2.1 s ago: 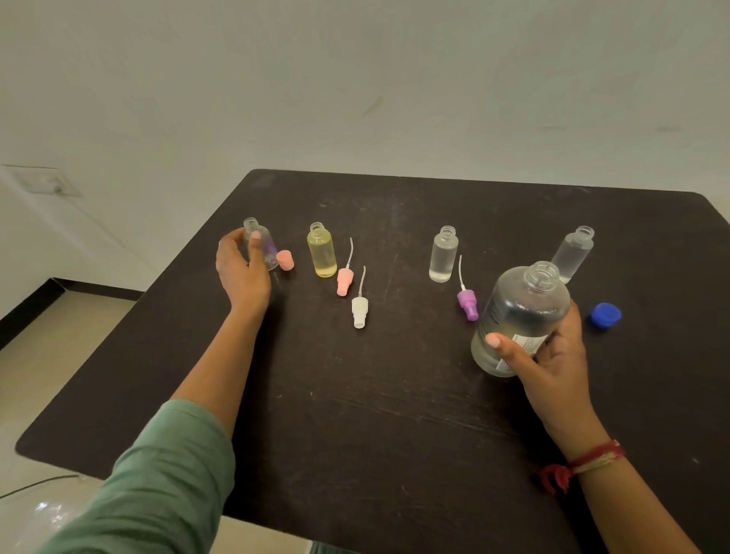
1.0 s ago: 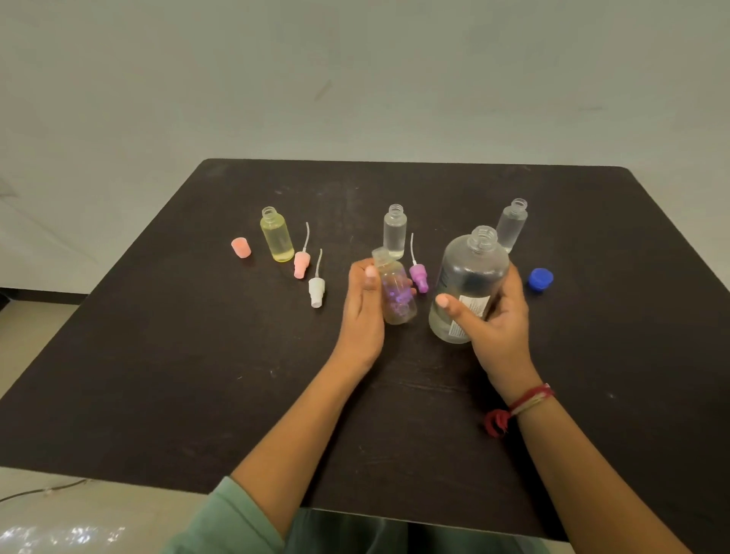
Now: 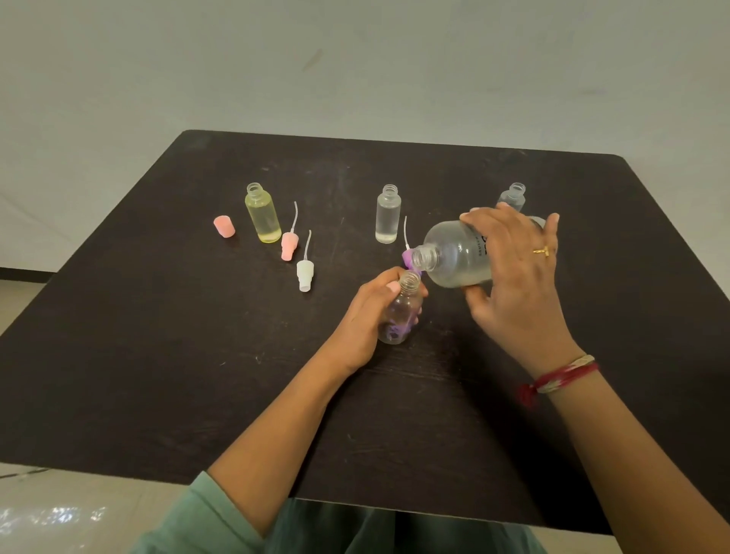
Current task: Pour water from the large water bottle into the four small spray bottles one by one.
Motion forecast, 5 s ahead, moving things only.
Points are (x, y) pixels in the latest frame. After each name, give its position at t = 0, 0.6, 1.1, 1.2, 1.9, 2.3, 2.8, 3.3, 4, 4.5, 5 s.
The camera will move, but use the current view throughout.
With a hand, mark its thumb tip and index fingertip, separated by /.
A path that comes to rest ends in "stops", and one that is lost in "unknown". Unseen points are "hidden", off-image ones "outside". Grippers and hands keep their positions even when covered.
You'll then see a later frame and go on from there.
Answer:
small clear bottle with purple print: (400, 311) (399, 313) (400, 314) (400, 313) (401, 313) (400, 312) (400, 313) (399, 313) (399, 314) (388, 303) (357, 276)
large clear water bottle: (479, 250) (488, 245) (493, 239) (494, 237) (494, 237) (494, 236) (493, 236) (492, 235) (491, 236) (471, 255) (504, 250)
left hand: (403, 279)/(425, 295) (400, 279)/(424, 300) (403, 280)/(426, 301) (403, 279)/(425, 302) (404, 280)/(425, 304) (403, 279)/(425, 303) (403, 278)/(425, 302) (403, 278)/(426, 303) (403, 277)/(424, 303) (388, 267)/(416, 291) (340, 247)/(380, 257)
right hand: (473, 278)/(463, 220) (482, 273)/(462, 223) (489, 264)/(461, 219) (489, 264)/(460, 218) (490, 264)/(462, 218) (489, 263)/(462, 216) (490, 263)/(462, 218) (486, 262)/(460, 217) (485, 262)/(460, 217) (440, 286)/(467, 224) (477, 254)/(512, 210)

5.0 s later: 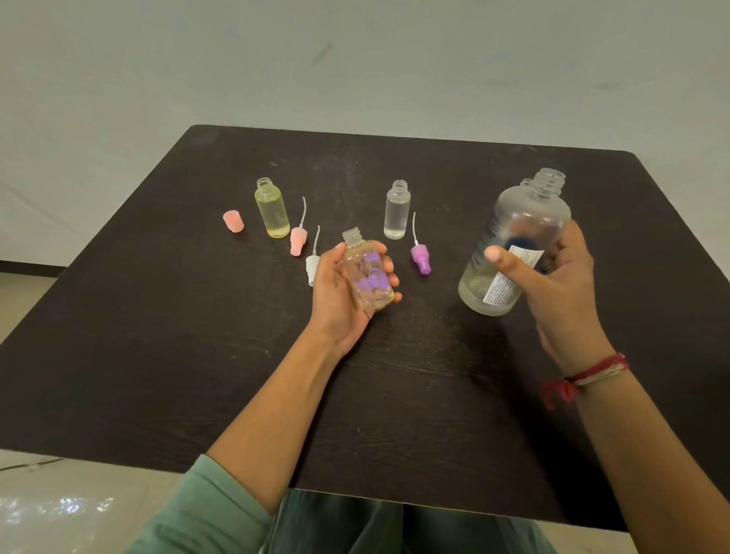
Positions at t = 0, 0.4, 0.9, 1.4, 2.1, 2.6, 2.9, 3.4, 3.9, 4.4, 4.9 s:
small clear bottle with purple print: (367, 272) (390, 287) (399, 304) (399, 306) (399, 307) (399, 307) (399, 307) (400, 306) (400, 307) (398, 305) (365, 278)
large clear water bottle: (516, 247) (494, 247) (482, 247) (487, 239) (491, 228) (493, 223) (494, 222) (493, 219) (494, 218) (479, 250) (492, 259)
left hand: (351, 242)/(391, 252) (384, 252)/(416, 269) (404, 269)/(434, 288) (405, 269)/(436, 291) (407, 270)/(436, 294) (404, 271)/(434, 296) (404, 271)/(434, 296) (404, 270)/(434, 296) (403, 270)/(435, 295) (405, 267)/(434, 293) (354, 245)/(398, 257)
right hand: (489, 250)/(524, 206) (463, 263)/(499, 206) (466, 273)/(459, 217) (473, 266)/(462, 214) (484, 259)/(462, 210) (485, 254)/(462, 209) (486, 254)/(463, 209) (485, 251)/(460, 210) (485, 249)/(460, 208) (463, 276)/(462, 220) (465, 279)/(498, 213)

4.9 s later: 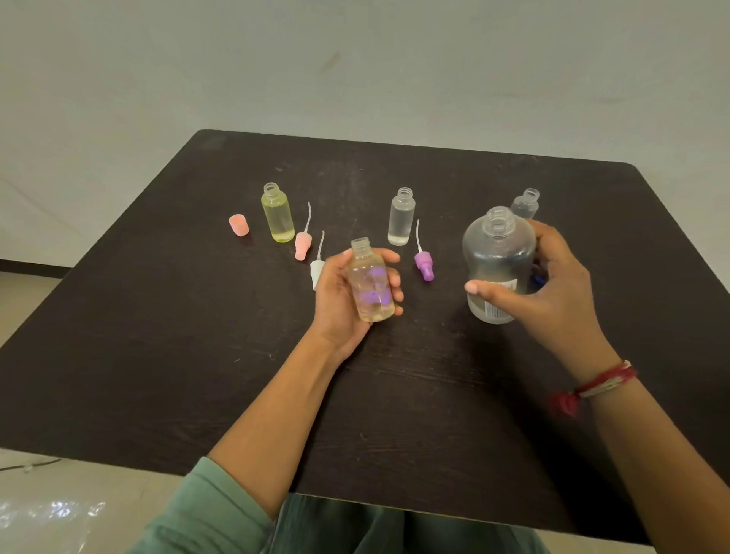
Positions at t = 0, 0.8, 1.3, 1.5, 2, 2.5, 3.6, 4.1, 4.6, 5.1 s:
small clear bottle with purple print: (371, 283) (402, 313) (400, 313) (400, 314) (400, 314) (400, 316) (401, 316) (401, 315) (400, 314) (383, 295)
large clear water bottle: (497, 266) (477, 257) (489, 244) (488, 243) (492, 232) (495, 230) (494, 223) (494, 222) (480, 250) (495, 273)
left hand: (360, 250)/(403, 263) (410, 279)/(434, 306) (408, 278)/(433, 308) (408, 278)/(431, 308) (409, 279)/(432, 309) (411, 279)/(431, 312) (412, 279)/(432, 312) (411, 280)/(432, 312) (407, 278)/(431, 309) (373, 263)/(411, 282)
right hand: (470, 286)/(503, 222) (456, 281)/(466, 226) (474, 272)/(465, 221) (476, 271)/(462, 222) (484, 260)/(461, 219) (488, 258)/(462, 221) (495, 246)/(460, 216) (497, 243)/(459, 216) (470, 271)/(460, 223) (482, 268)/(507, 237)

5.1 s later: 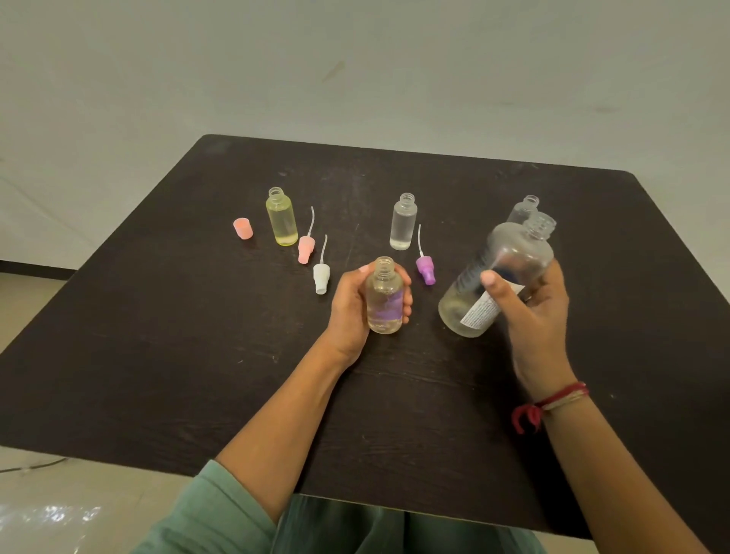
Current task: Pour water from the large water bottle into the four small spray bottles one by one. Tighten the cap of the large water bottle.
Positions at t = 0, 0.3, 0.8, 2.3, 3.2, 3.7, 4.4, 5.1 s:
small clear bottle with purple print: (384, 298) (383, 295) (374, 279) (205, 212) stops
large clear water bottle: (495, 278) (490, 283) (472, 296) (458, 285) (459, 286) (461, 286) (481, 292) (477, 287)
left hand: (375, 267)/(413, 286) (374, 267)/(409, 280) (391, 294)/(388, 263) (224, 215)/(187, 196) (227, 220)/(167, 205) (250, 233)/(188, 213) (509, 329)/(470, 265) (510, 325)/(462, 271)
right hand: (483, 272)/(507, 243) (486, 275)/(505, 248) (447, 310)/(486, 250) (430, 317)/(465, 262) (422, 321)/(464, 268) (421, 319)/(466, 266) (459, 356)/(475, 279) (531, 279)/(571, 255)

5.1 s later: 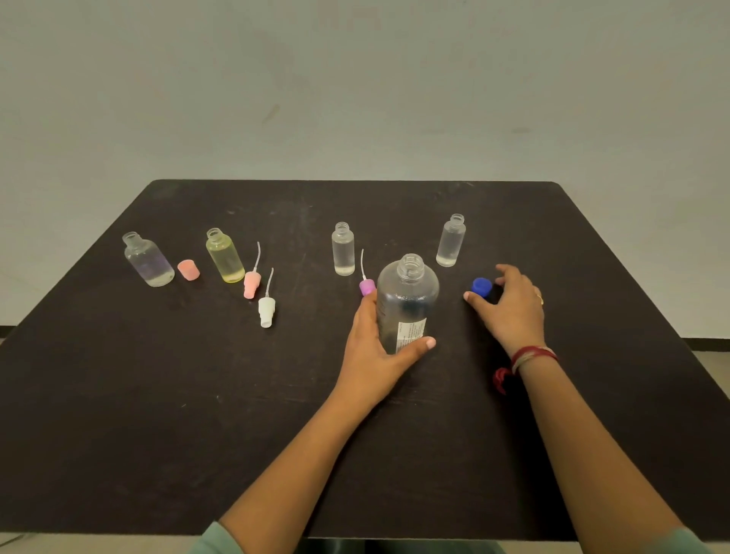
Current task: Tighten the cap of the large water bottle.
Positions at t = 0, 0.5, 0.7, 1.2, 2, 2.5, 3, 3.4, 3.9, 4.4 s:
blue bottle cap: (481, 287) (476, 285) (467, 259) (436, 258) (410, 258) (412, 252) (411, 252) (410, 264) (410, 259) (411, 256)
right hand: (467, 291)/(501, 264) (460, 292)/(488, 273) (473, 279)/(470, 246) (434, 272)/(424, 241) (417, 259)/(387, 248) (382, 259)/(416, 252) (384, 267)/(414, 256) (411, 271)/(387, 236) (372, 291)/(397, 226) (386, 269)/(411, 247)

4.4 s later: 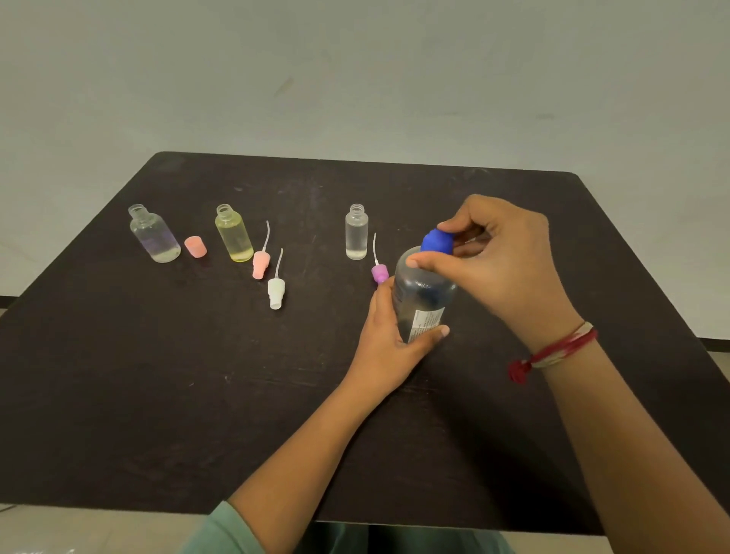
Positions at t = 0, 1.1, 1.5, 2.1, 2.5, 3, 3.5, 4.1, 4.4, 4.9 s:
right hand: (409, 255)/(436, 232) (427, 248)/(427, 227) (429, 258)/(423, 209) (422, 284)/(424, 213) (409, 256)/(426, 229) (419, 265)/(434, 224) (419, 265)/(429, 226) (433, 259)/(437, 226) (413, 258)/(453, 245) (413, 255)/(457, 215)

